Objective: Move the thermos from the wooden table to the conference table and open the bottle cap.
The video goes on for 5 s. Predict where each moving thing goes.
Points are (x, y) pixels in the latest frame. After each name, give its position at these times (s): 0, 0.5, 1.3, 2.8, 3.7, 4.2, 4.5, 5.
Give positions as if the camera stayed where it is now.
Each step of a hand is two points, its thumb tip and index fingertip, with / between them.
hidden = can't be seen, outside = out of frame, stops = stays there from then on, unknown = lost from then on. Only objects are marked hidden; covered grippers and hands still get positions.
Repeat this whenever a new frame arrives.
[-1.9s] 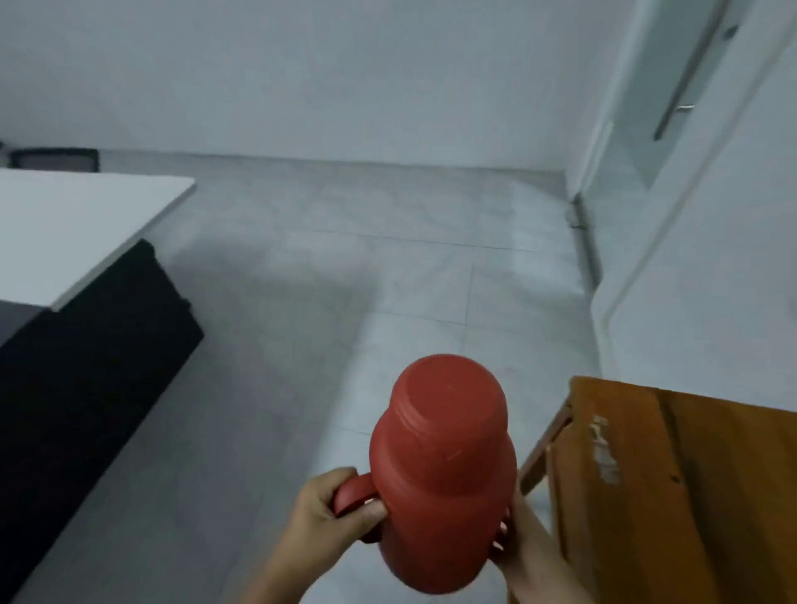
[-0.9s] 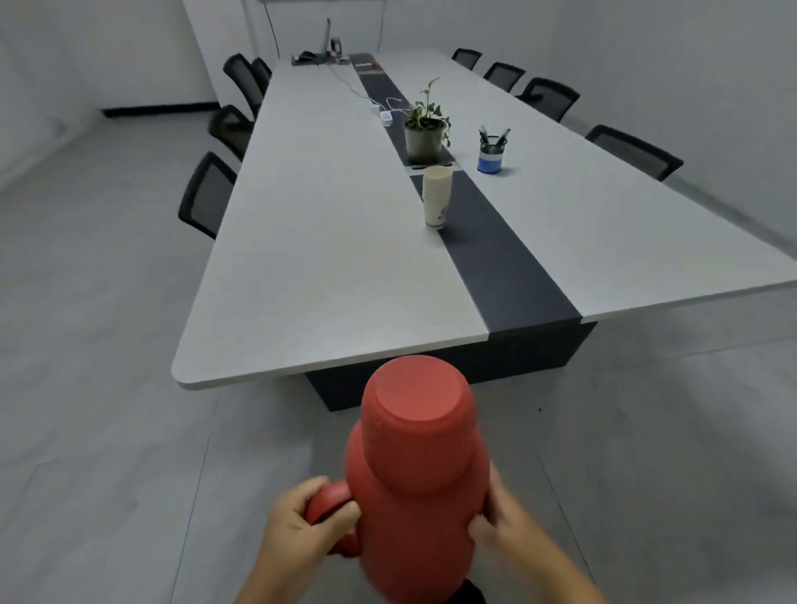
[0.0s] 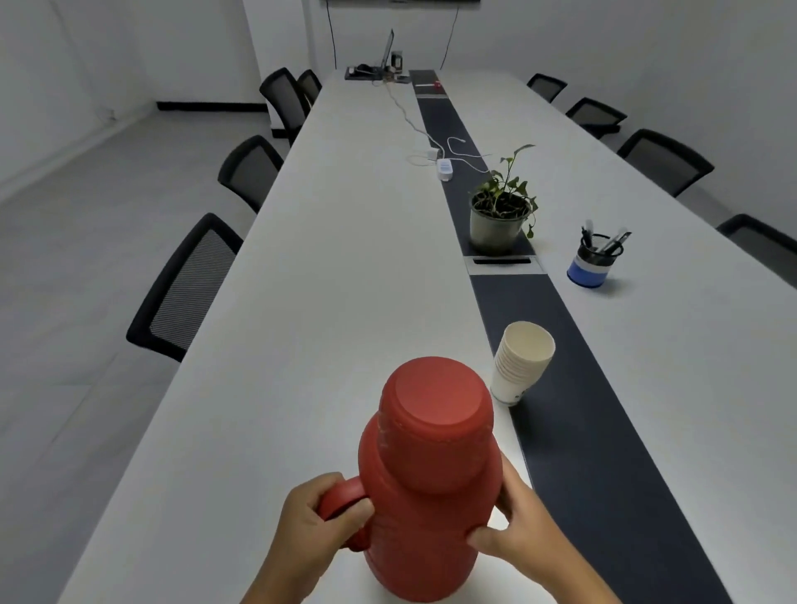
red thermos: (428, 492) (417, 366) (405, 372) (397, 378) stops
red cup-shaped thermos cap: (436, 415) (422, 315) (404, 326) (391, 321) (395, 328) stops
left hand: (370, 512)/(360, 528) (385, 374)/(369, 388) (367, 394)/(364, 388) (363, 394)/(366, 385) (361, 393)/(367, 383) (360, 388)/(357, 394) stops
right hand: (466, 543)/(461, 434) (436, 398)/(433, 336) (422, 358)/(426, 302) (363, 344)/(365, 295) (403, 358)/(367, 309) (427, 353)/(363, 317) (423, 353)/(363, 324) (423, 365)/(368, 319)

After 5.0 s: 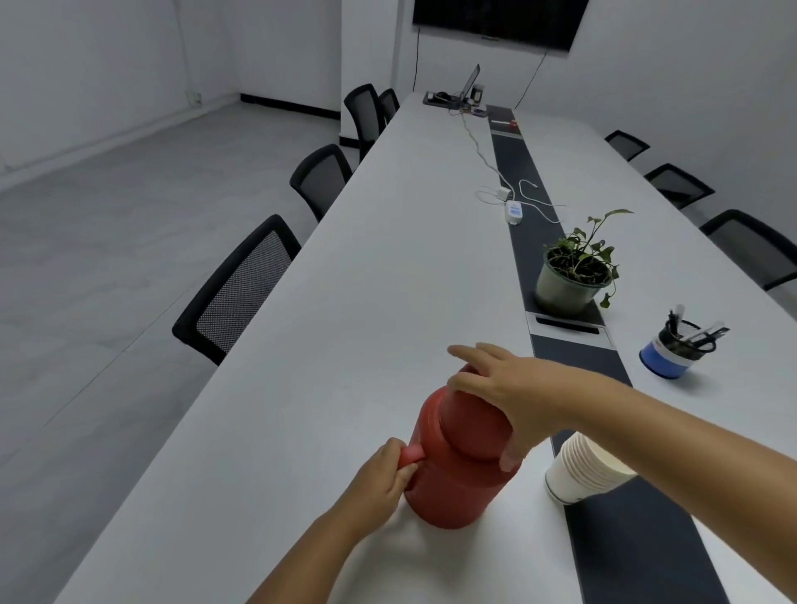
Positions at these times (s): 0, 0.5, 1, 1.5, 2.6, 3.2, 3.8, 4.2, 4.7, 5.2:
red thermos: (458, 463) (461, 456) (465, 459) (453, 425) (431, 366) stops
red cup-shaped thermos cap: (477, 416) (644, 461) (591, 582) (536, 475) (512, 391) stops
white thermos stopper: hidden (483, 391) (483, 391) (483, 391) (455, 300) (445, 302) (497, 303) (499, 435) stops
left hand: (412, 460)/(408, 469) (408, 459)/(417, 465) (454, 501)/(409, 437) (461, 464)/(411, 396) (420, 382)/(398, 340) (423, 378)/(397, 335) (422, 379)/(399, 339) (420, 382)/(398, 343) stops
right hand: (499, 460)/(440, 386) (628, 519)/(662, 418) outside/(598, 546) (511, 512)/(535, 455) (445, 307)/(458, 289) (426, 294)/(452, 295) (478, 316)/(505, 308) (476, 452)/(493, 432) (480, 453)/(503, 444) (492, 495)/(498, 463)

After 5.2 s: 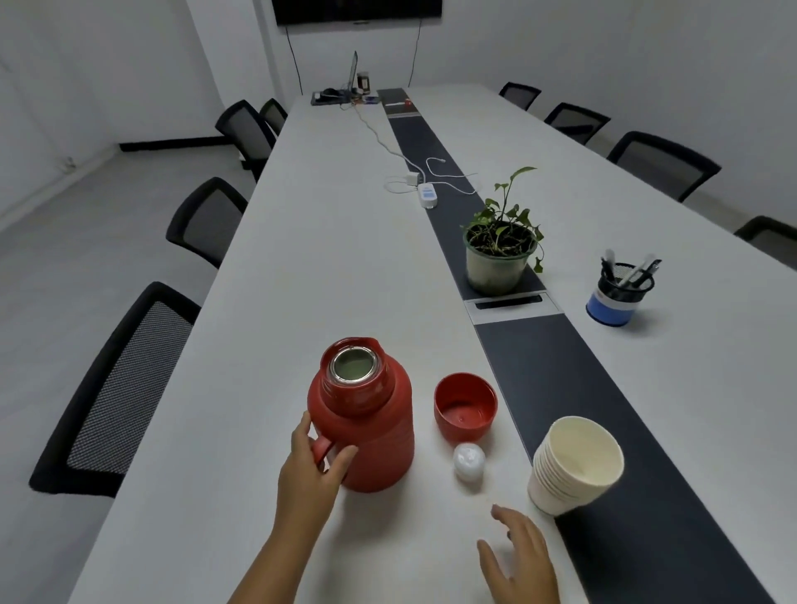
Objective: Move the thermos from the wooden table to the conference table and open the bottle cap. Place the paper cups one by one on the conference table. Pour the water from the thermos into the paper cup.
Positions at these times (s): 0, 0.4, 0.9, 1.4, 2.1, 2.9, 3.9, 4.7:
red thermos: (362, 417) (366, 417) (366, 417) (366, 417) (366, 417) (366, 417) (411, 510) outside
white paper cup: (583, 456) (583, 456) (591, 457) (629, 429) outside outside stops
left hand: (351, 447)/(312, 409) (469, 507)/(445, 467) (608, 492)/(587, 428) (617, 488)/(564, 406) outside outside (391, 579)/(374, 449) outside
right hand: (476, 553)/(472, 513) (620, 505)/(616, 466) (630, 506)/(627, 489) (662, 454)/(664, 447) outside/(316, 595) (386, 553)/(384, 517) (459, 556)/(475, 551) outside

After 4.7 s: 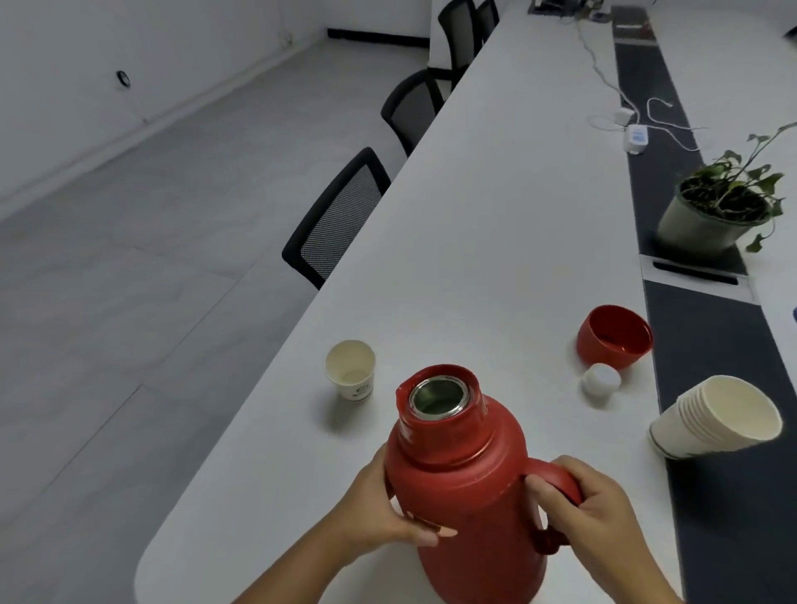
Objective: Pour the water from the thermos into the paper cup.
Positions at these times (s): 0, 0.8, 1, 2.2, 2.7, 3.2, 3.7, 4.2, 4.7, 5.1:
red thermos: (463, 492) (410, 451) (407, 447) (399, 437) (395, 438) (396, 438) (393, 436) stops
left hand: (433, 545)/(430, 439) (386, 482)/(380, 422) (386, 476)/(378, 415) (381, 461)/(386, 416) (374, 462)/(387, 420) (378, 464)/(389, 422) (376, 462)/(388, 420) (374, 458)/(386, 414) (377, 456)/(392, 413) (378, 459)/(394, 419)
right hand: (519, 482)/(541, 508) (433, 412)/(429, 414) (426, 406)/(420, 405) (414, 388)/(409, 388) (415, 389)/(413, 393) (415, 389)/(416, 392) (418, 390)/(418, 395) (419, 387)/(420, 391) stops

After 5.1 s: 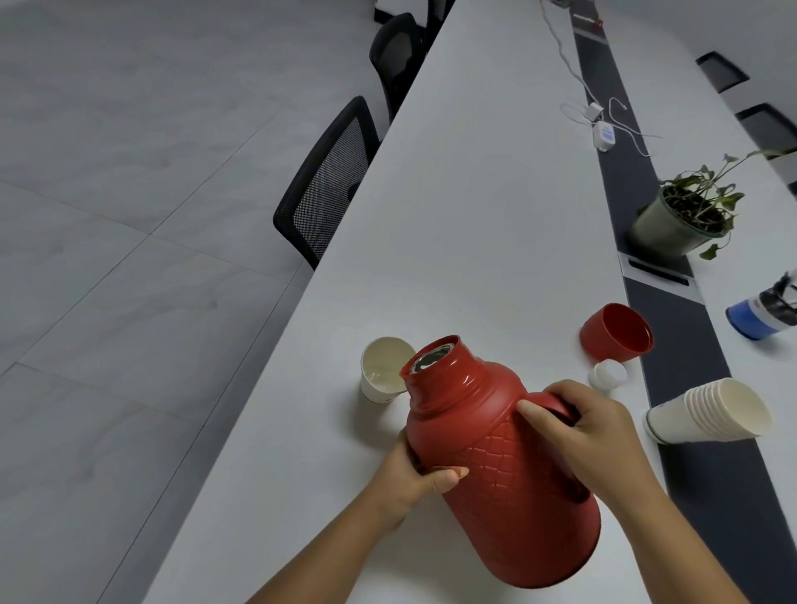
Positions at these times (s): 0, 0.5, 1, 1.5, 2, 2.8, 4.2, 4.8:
red thermos: (498, 461) (497, 460) (496, 409) (532, 331) (523, 301) stops
white paper cup: (740, 407) (740, 407) (740, 407) (740, 407) (740, 407) (740, 407) (756, 413) (778, 406)
left hand: (476, 489)/(448, 429) (468, 490)/(448, 428) (503, 468)/(467, 361) (549, 368)/(539, 289) (539, 333)/(536, 267) (777, 448)/(794, 399) (776, 443)/(758, 393) (761, 436)/(762, 389)
right hand: (514, 402)/(531, 413) (519, 408)/(538, 416) (567, 406)/(569, 409) (587, 344)/(590, 343) (574, 313)/(570, 311) (754, 453)/(754, 425) (759, 434)/(754, 422) (778, 430)/outside

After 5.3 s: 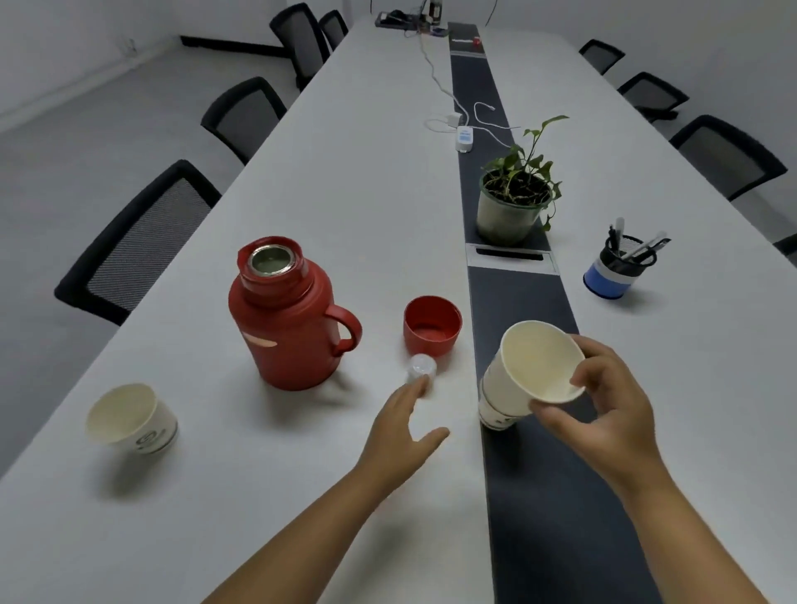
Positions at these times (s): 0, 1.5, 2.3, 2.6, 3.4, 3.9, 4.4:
red thermos: (286, 318) (286, 318) (286, 318) (286, 318) (285, 331) (222, 449) outside
white paper cup: (533, 370) (176, 469) (20, 545) stops
left hand: (448, 428)/(427, 371) (43, 548)/(77, 535) outside (96, 396)/(94, 355) (257, 363)/(260, 289) (179, 519)/(191, 403) outside/(36, 546)
right hand: (522, 410)/(562, 378) (145, 510)/(188, 434) (80, 580)/(103, 494) (282, 427)/(300, 393) (341, 355)/(334, 346) (270, 450)/(254, 452) outside

